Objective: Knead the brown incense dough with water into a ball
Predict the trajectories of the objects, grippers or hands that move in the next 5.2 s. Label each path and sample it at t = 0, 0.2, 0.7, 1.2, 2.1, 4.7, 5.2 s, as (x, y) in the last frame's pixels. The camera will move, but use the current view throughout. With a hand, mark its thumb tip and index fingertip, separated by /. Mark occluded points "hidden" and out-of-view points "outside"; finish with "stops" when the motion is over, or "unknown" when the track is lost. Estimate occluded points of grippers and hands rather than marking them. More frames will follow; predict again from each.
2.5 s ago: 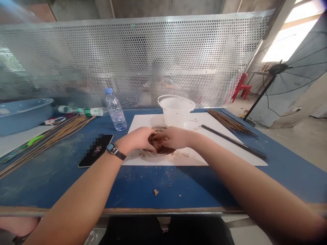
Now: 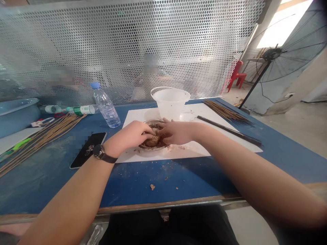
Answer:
left hand: (152, 135)/(154, 139) (153, 141)/(154, 143) (153, 143)/(152, 139) (155, 144)/(150, 139) (153, 144)/(151, 141) (153, 145)/(151, 140) (155, 131)/(149, 126)
right hand: (164, 142)/(158, 143) (162, 141)/(159, 143) (163, 139)/(155, 142) (162, 136)/(159, 140) (161, 142)/(158, 143) (162, 139)/(157, 141) (158, 122)/(151, 128)

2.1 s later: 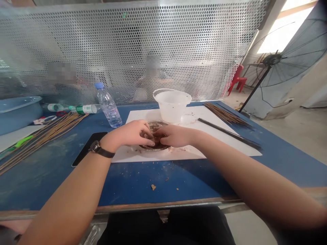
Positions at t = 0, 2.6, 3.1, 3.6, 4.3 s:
left hand: (154, 145)/(152, 142) (154, 146)/(152, 141) (157, 132)/(150, 127) (154, 129)/(150, 128) (153, 128)/(149, 129)
right hand: (162, 143)/(159, 144) (163, 140)/(158, 142) (160, 123)/(153, 129) unknown

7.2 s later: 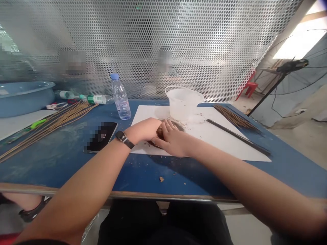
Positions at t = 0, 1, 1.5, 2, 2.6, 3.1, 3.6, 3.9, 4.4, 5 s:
brown incense dough: (160, 133) (165, 133) (161, 133) (164, 131) (162, 136) (164, 134) (167, 138) (167, 137) (165, 138) (163, 139)
left hand: (158, 139)/(158, 137) (165, 138)/(160, 132) (161, 140)/(162, 133) (167, 140)/(162, 135) (163, 144)/(165, 138) (168, 142)/(165, 136) (164, 148)/(166, 139) (166, 150)/(168, 134) (160, 142)/(162, 132) (166, 139)/(165, 133)
right hand: (151, 140)/(161, 124) (161, 120)/(166, 136) (158, 134)/(154, 135) (163, 128)/(159, 130) (156, 144)/(158, 136) (160, 122)/(160, 137) (164, 131)/(169, 133) (170, 129)/(169, 128) (168, 125)/(175, 124) (168, 123)/(170, 126)

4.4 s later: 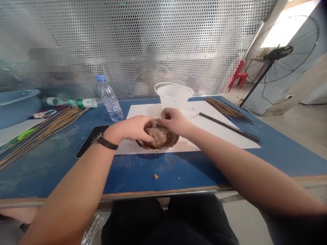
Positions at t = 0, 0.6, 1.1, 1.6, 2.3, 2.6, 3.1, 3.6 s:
brown incense dough: (157, 135) (156, 137) (154, 137) (155, 128) (150, 130) (152, 132) (155, 135) (156, 129)
left hand: (153, 140)/(155, 130) (158, 136)/(158, 131) (147, 139)/(148, 135) (152, 128)/(152, 129) (149, 135)/(151, 132) (148, 139)/(153, 133) (152, 142)/(153, 135) (159, 133)/(156, 125)
right hand: (159, 122)/(166, 120) (160, 121)/(161, 124) (159, 127)/(157, 131) (155, 130)/(152, 124) (149, 132)/(148, 135) (152, 131)/(160, 138) (157, 128)/(156, 132) (157, 124)/(159, 131)

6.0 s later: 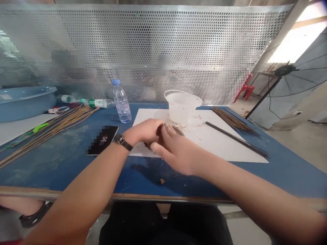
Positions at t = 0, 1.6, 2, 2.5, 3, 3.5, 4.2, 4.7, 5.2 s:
brown incense dough: (160, 134) (160, 137) (163, 136) (162, 137) (165, 136) (163, 134) (162, 141) (163, 138) (166, 135)
left hand: (161, 142)/(164, 135) (163, 145)/(164, 141) (164, 141)/(162, 135) (160, 146)/(167, 139) (168, 145)/(170, 135) (166, 144)/(165, 134) (162, 150)/(167, 139) (163, 149)/(169, 136) (168, 144)/(164, 138)
right hand: (150, 146)/(156, 129) (154, 137)/(159, 150) (161, 126)/(168, 139) (152, 151)/(160, 139) (162, 123)/(167, 137) (163, 123)/(168, 135) (162, 146)/(164, 150) (165, 129)/(168, 141) (167, 126)/(173, 139)

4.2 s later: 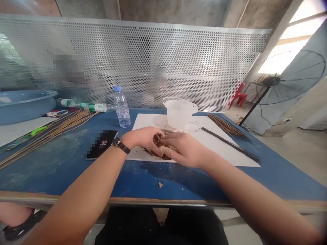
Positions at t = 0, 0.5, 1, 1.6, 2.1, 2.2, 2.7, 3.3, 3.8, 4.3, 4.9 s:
brown incense dough: (161, 144) (162, 142) (164, 139) (161, 137) (165, 142) (165, 141) (164, 146) (165, 145) (163, 145) (164, 143) (164, 142)
left hand: (160, 153)/(166, 143) (162, 153)/(167, 140) (167, 148)/(163, 142) (166, 144)/(169, 125) (169, 151)/(177, 132) (168, 150)/(177, 131) (158, 142)/(170, 131) (164, 154)/(171, 139) (167, 140)/(167, 138) (162, 150)/(167, 138) (163, 150)/(166, 138)
right hand: (161, 149)/(162, 153) (164, 133)/(166, 145) (165, 130)/(171, 143) (163, 144)/(163, 146) (160, 136)/(168, 148) (163, 134)/(172, 147) (163, 141)/(176, 150) (169, 132)/(173, 132) (172, 135)/(177, 134) (171, 137)/(171, 135) (170, 129)/(169, 134)

